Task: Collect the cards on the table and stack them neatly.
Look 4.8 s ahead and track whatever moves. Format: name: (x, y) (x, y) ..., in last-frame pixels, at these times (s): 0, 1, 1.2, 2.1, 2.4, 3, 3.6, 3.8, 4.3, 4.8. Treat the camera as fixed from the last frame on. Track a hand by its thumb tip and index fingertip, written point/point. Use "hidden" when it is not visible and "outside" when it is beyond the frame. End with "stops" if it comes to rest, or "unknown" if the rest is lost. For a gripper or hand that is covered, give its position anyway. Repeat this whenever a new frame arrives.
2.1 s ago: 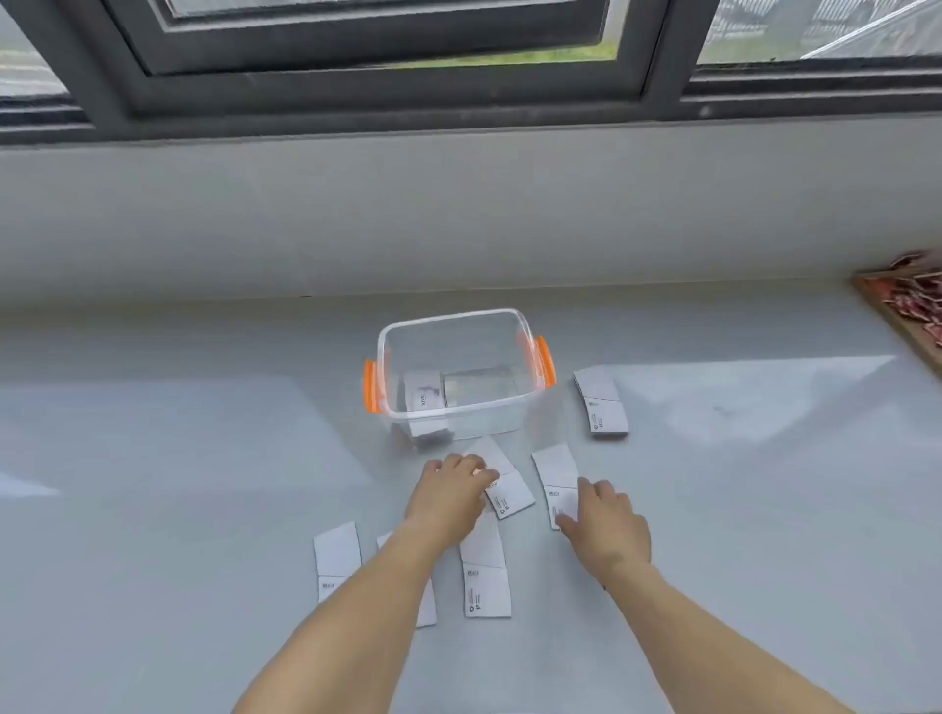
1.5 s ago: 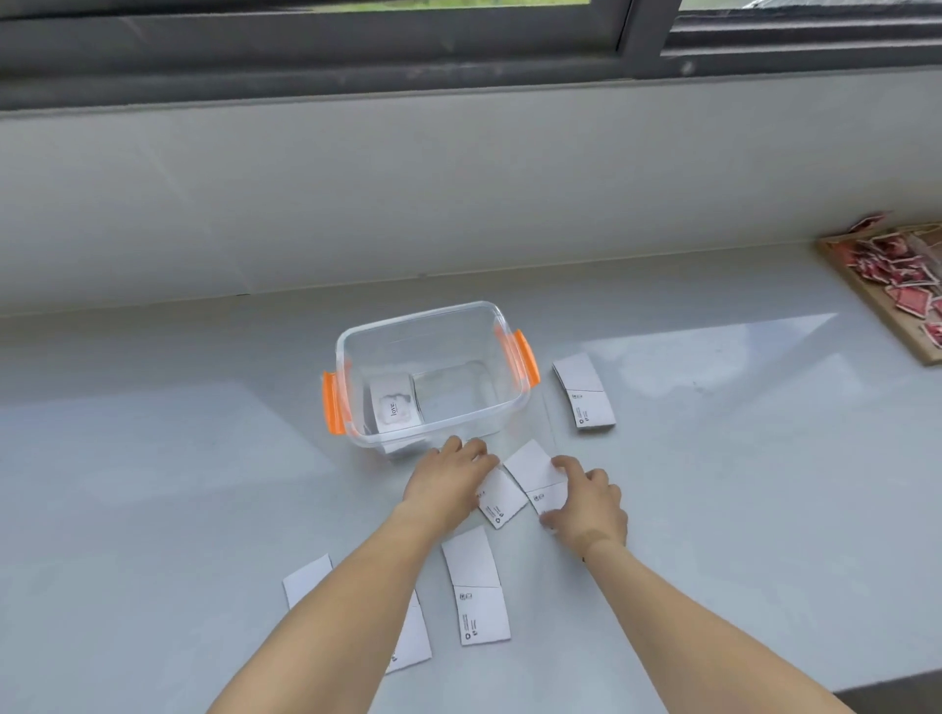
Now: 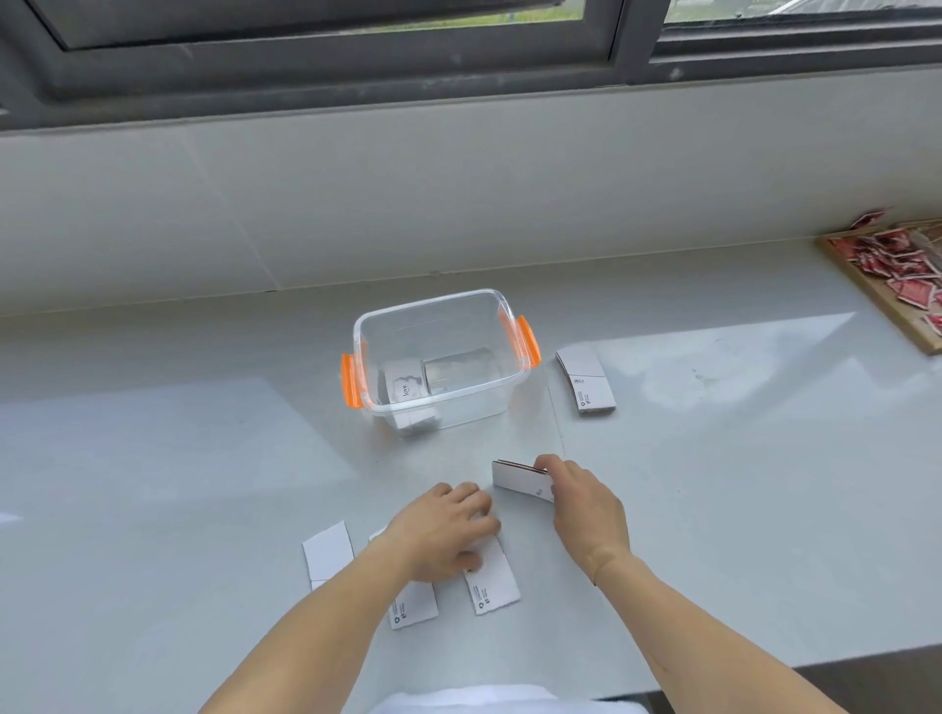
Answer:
white card: (525, 480) (525, 486) (520, 486) (510, 491) (508, 492) (520, 490) (500, 491) stops
white card: (409, 596) (409, 596) (409, 596) (411, 534) (458, 479) hidden hidden hidden hidden hidden
white card: (330, 559) (330, 559) (330, 559) (330, 559) (330, 559) (330, 559) (330, 559) (335, 593) (362, 535) (465, 486)
left hand: (475, 554)/(480, 521) (510, 498)/(530, 476) (509, 506)/(518, 468) (412, 522)/(388, 508) (433, 475)/(449, 465) (511, 503)/(522, 470) (384, 560)/(403, 523) (338, 599)/(374, 547) (364, 525)/(348, 513) (437, 490)/(473, 466)
right hand: (575, 498)/(541, 467) (545, 499)/(534, 456) (548, 523)/(527, 474) (498, 516)/(514, 479) (498, 520)/(514, 473) (537, 520)/(532, 489) (517, 505)/(514, 490) (513, 499)/(513, 485) (513, 501)/(512, 487) (499, 512)/(515, 458)

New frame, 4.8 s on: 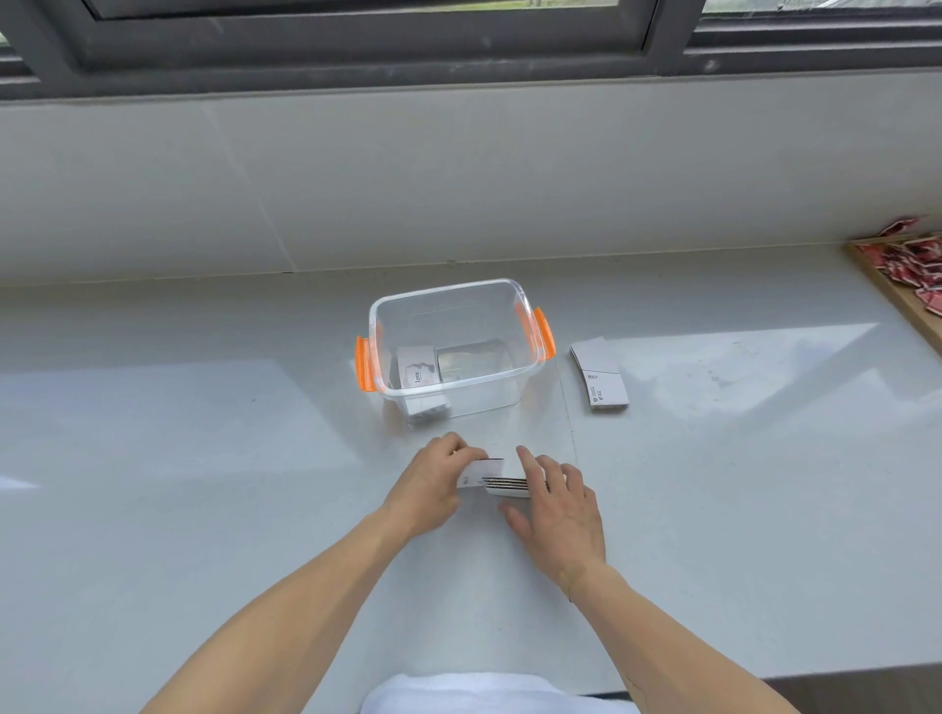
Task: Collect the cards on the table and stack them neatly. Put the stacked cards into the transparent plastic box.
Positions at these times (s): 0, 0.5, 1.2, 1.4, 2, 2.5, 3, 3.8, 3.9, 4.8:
white card: (512, 487) (521, 484) (509, 483) (517, 480) (514, 483) (511, 497) (552, 471) (610, 367) (604, 358) hidden
left hand: (446, 477)/(483, 456) (506, 475)/(523, 443) (494, 498)/(501, 477) (483, 487)/(488, 471) (485, 493)/(484, 475) (479, 503)/(481, 484) (522, 474)/(522, 458) (597, 371)/(589, 354) (591, 363)/(587, 351) (589, 381)/(593, 377)
right hand: (507, 502)/(525, 450) (516, 501)/(529, 490) (516, 489)/(525, 477) (541, 490)/(543, 475) (541, 495)/(546, 479) (540, 505)/(544, 490) (573, 490)/(581, 480) (633, 370)/(627, 367) (627, 363)/(621, 360) (598, 378)/(610, 374)

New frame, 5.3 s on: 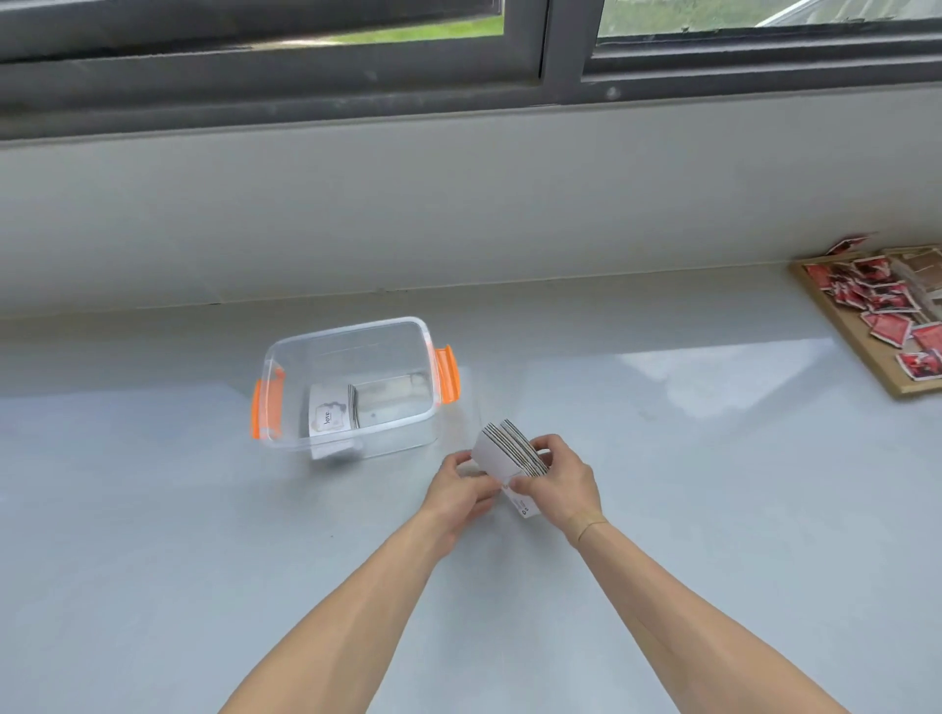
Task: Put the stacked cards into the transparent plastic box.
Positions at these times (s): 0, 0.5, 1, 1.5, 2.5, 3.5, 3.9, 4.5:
stack of white cards: (511, 464) (430, 520) (355, 541) (352, 545) (361, 541) (376, 540) (380, 544) (390, 543)
left hand: (506, 483)/(484, 458) (422, 549)/(412, 498) (347, 559)/(343, 528) (342, 563)/(329, 507) (327, 538)/(329, 507) (356, 561)/(365, 521) (355, 561)/(365, 528) (374, 564)/(379, 506)
right hand: (512, 482)/(525, 450) (447, 551)/(437, 514) (382, 557)/(364, 522) (381, 564)/(371, 525) (395, 565)/(380, 520) (388, 558)/(389, 521) (390, 560)/(395, 529) (392, 555)/(396, 522)

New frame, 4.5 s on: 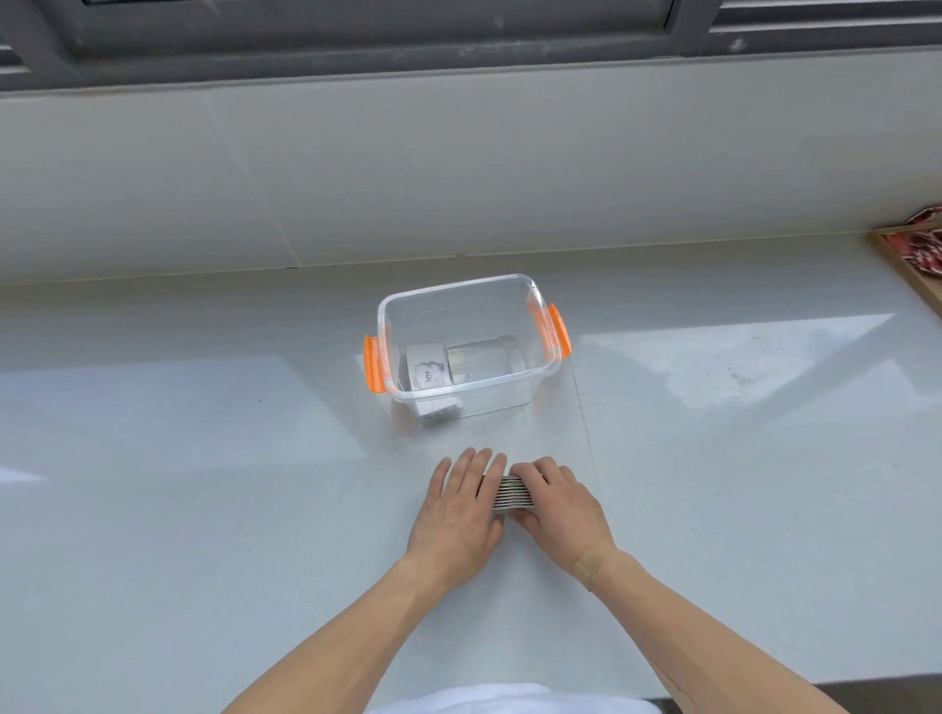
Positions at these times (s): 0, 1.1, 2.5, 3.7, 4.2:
stack of white cards: (509, 493) (517, 491) (506, 476) (483, 325) (499, 353)
left hand: (493, 514)/(494, 459) (494, 511)/(489, 462) (476, 497)/(472, 461) (472, 324)/(471, 321) (496, 348)/(487, 351)
right hand: (511, 505)/(513, 474) (527, 541)/(543, 463) (522, 497)/(525, 467) (526, 315)/(536, 276) (521, 330)/(534, 282)

